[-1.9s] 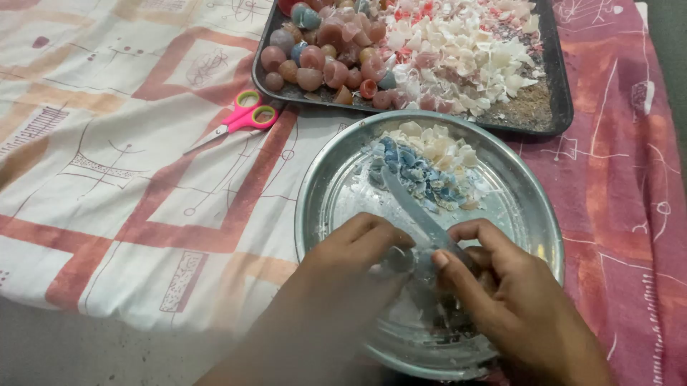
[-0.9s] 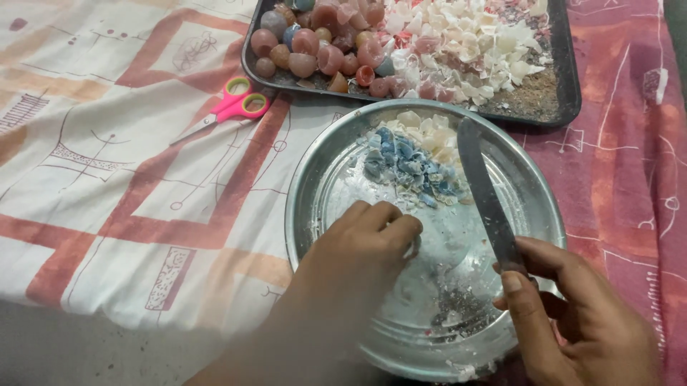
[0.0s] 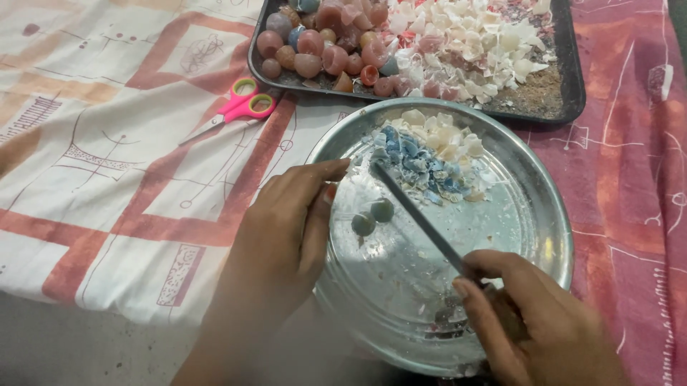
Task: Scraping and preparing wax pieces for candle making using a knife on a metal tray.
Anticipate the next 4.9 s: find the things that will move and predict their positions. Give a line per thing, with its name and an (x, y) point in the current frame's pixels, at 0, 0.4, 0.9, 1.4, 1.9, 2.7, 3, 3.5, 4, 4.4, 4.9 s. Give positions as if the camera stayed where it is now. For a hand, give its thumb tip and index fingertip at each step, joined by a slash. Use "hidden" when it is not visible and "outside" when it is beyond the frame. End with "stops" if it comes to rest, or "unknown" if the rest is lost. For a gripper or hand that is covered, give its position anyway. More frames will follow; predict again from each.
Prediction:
knife: (445, 249) (404, 250) (400, 254) (395, 248) (396, 245) (397, 251) (402, 245) (418, 240) (439, 229) (440, 208) (420, 195)
blue-grey rounded wax piece: (372, 218) (372, 218) (372, 218) (372, 218) (372, 218) (372, 218) (372, 218) (375, 198) (383, 195) (404, 198) (404, 198)
left hand: (328, 193)/(340, 167) (340, 198)/(351, 171) (439, 128)/(436, 114) (437, 151)/(430, 104) (431, 163)/(430, 113) (431, 155)/(435, 107) (429, 117)/(442, 86) (377, 222)/(365, 207) (374, 221)/(369, 197) (341, 204)/(338, 138) (417, 126)/(403, 79)
right hand: (470, 298)/(473, 270) (430, 293)/(425, 257) (418, 294)/(415, 254) (412, 294)/(413, 255) (417, 291)/(422, 261) (415, 293)/(419, 257) (429, 284)/(422, 259) (446, 270)/(435, 257) (456, 272)/(462, 255) (477, 237)/(478, 217) (449, 216)/(441, 194)

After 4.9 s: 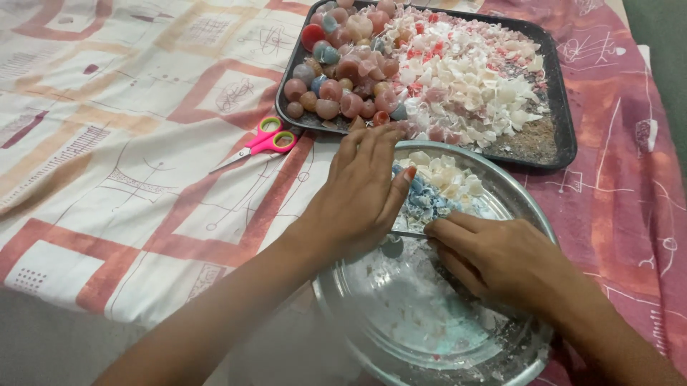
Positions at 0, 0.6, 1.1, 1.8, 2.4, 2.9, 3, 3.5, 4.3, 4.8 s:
knife: (410, 235) (412, 243) (412, 247) (406, 253) (403, 248) (391, 235) (398, 225) (412, 195) (450, 179) (444, 186)
blue-grey rounded wax piece: (390, 247) (390, 247) (390, 247) (390, 247) (390, 247) (390, 247) (390, 247) (377, 221) (411, 235) (427, 237)
left hand: (406, 174)/(395, 130) (410, 177)/(395, 129) (404, 186)/(387, 137) (400, 198)/(396, 148) (402, 198)/(402, 143) (379, 144)/(371, 97) (342, 127)/(347, 94) (403, 252)/(370, 208) (430, 266)/(397, 183) (408, 249)/(402, 233)
right hand: (437, 257)/(430, 235) (442, 268)/(435, 246) (442, 274)/(447, 259) (436, 281)/(435, 268) (446, 273)/(423, 249) (424, 264)/(420, 245) (422, 256)/(421, 238) (422, 222)/(430, 225) (425, 228)/(435, 212) (424, 259)/(427, 221)

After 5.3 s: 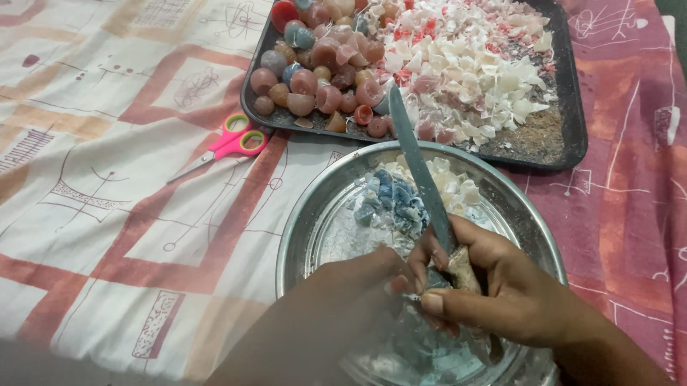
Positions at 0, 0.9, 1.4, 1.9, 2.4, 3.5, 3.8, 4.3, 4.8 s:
knife: (439, 220) (455, 198) (450, 240) (461, 261) (431, 292) (408, 363) (497, 331) (600, 351) (501, 344)
blue-grey rounded wax piece: (429, 283) (368, 241) (362, 241) (385, 262) (397, 286) (428, 345) (438, 364) (438, 364) (439, 312)
left hand: (380, 299)/(400, 292) (370, 256)/(375, 228) (367, 250)/(373, 190) (389, 282)/(411, 227) (411, 340)/(420, 241) outside outside (411, 370)/(406, 314) (447, 335)/(440, 280)
right hand: (430, 304)/(429, 268) (438, 233)/(435, 230) (499, 266)/(483, 242) (493, 270)/(502, 284) (469, 299)/(493, 330) outside outside/(497, 385) outside/(564, 374) outside/(545, 343)

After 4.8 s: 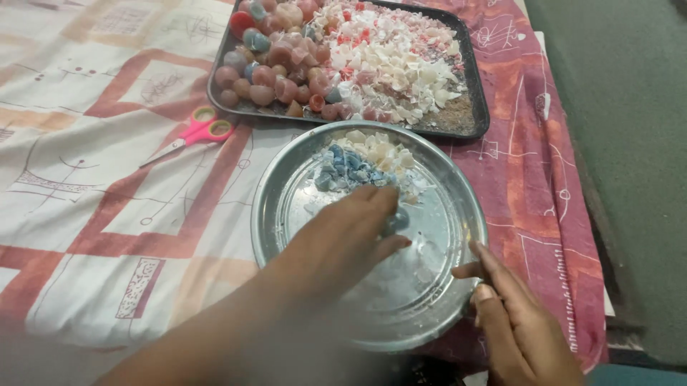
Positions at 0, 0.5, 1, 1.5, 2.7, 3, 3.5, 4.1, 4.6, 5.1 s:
knife: (445, 261) (384, 270) (350, 245) (361, 253) (396, 238) (387, 236) (378, 220) (380, 222) (386, 236) (388, 241)
blue-grey rounded wax piece: (396, 220) (342, 235) (335, 221) (333, 225) (347, 223) (337, 223) (354, 218) (360, 218) hidden hidden
left hand: (404, 245)/(395, 207) (354, 254)/(345, 231) (332, 245)/(327, 228) (337, 235)/(326, 222) (343, 233)/(337, 221) (351, 229)/(340, 213) (348, 228)/(345, 218) (352, 228)/(347, 221) (409, 158)/(389, 120) (393, 176)/(377, 131)
right hand: (483, 295)/(474, 249) (404, 314)/(402, 273) (365, 273)/(365, 244) (386, 290)/(373, 247) (413, 266)/(421, 263) (406, 264)/(414, 259) (394, 243)/(404, 231) (403, 250)/(405, 231) (406, 267)/(415, 250) (412, 269)/(412, 247)

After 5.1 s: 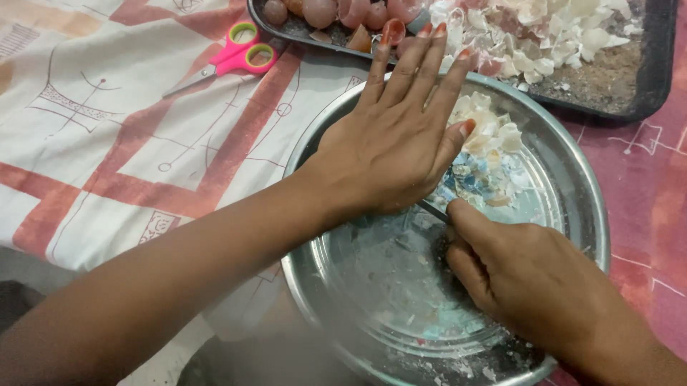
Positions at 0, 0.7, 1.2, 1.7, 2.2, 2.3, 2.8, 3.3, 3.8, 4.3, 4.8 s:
knife: (433, 211) (416, 229) (429, 207) (426, 218) (431, 233) (424, 234) (421, 228) (413, 247) (418, 235) (414, 235) (414, 229)
left hand: (462, 128)/(457, 52) (434, 116)/(427, 54) (450, 90)/(423, 16) (432, 125)/(411, 49) (440, 103)/(409, 16) (431, 109)/(403, 25) (427, 123)/(407, 46) (421, 141)/(402, 66) (426, 112)/(404, 41) (423, 126)/(414, 50) (427, 118)/(415, 50)
right hand: (453, 254)/(463, 225) (446, 265)/(444, 247) (452, 251)/(456, 216) (450, 256)/(463, 243) (457, 281)/(471, 266) (449, 282)/(463, 261) (442, 274)/(463, 257) (439, 297)/(453, 280) (444, 279)/(457, 264) (435, 280)/(450, 262) (436, 273)/(450, 252)

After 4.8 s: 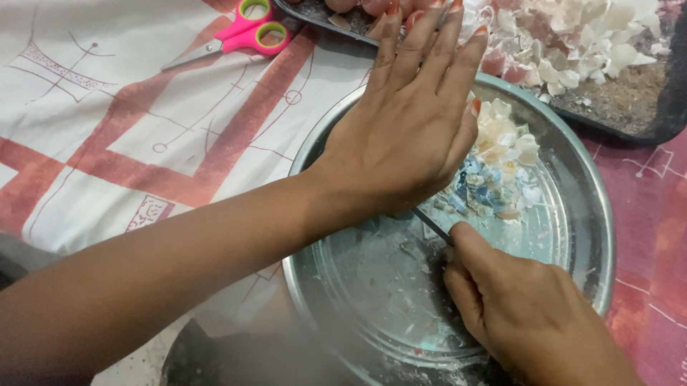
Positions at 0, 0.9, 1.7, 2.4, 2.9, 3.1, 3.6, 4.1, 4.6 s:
knife: (432, 225) (426, 219) (432, 231) (451, 227) (472, 217) (470, 217) (418, 192) (414, 186) (416, 198)
blue-grey rounded wax piece: (403, 209) (403, 209) (365, 204) (379, 195) (386, 179) (388, 170) (384, 169) (382, 167) hidden
left hand: (471, 112)/(469, 32) (469, 105)/(472, 30) (376, 227)/(342, 163) (377, 210)/(340, 164) (393, 211)/(352, 162) (367, 193)/(363, 154) (366, 189)/(366, 163) (366, 189)/(355, 164) (501, 64)/outside
right hand: (452, 272)/(467, 252) (451, 268)/(469, 252) (452, 294)/(458, 274) (462, 285)/(476, 283) (475, 274)/(492, 273) (472, 272)/(484, 274) (416, 239)/(438, 235) (409, 233)/(432, 227) (405, 234)/(429, 215)

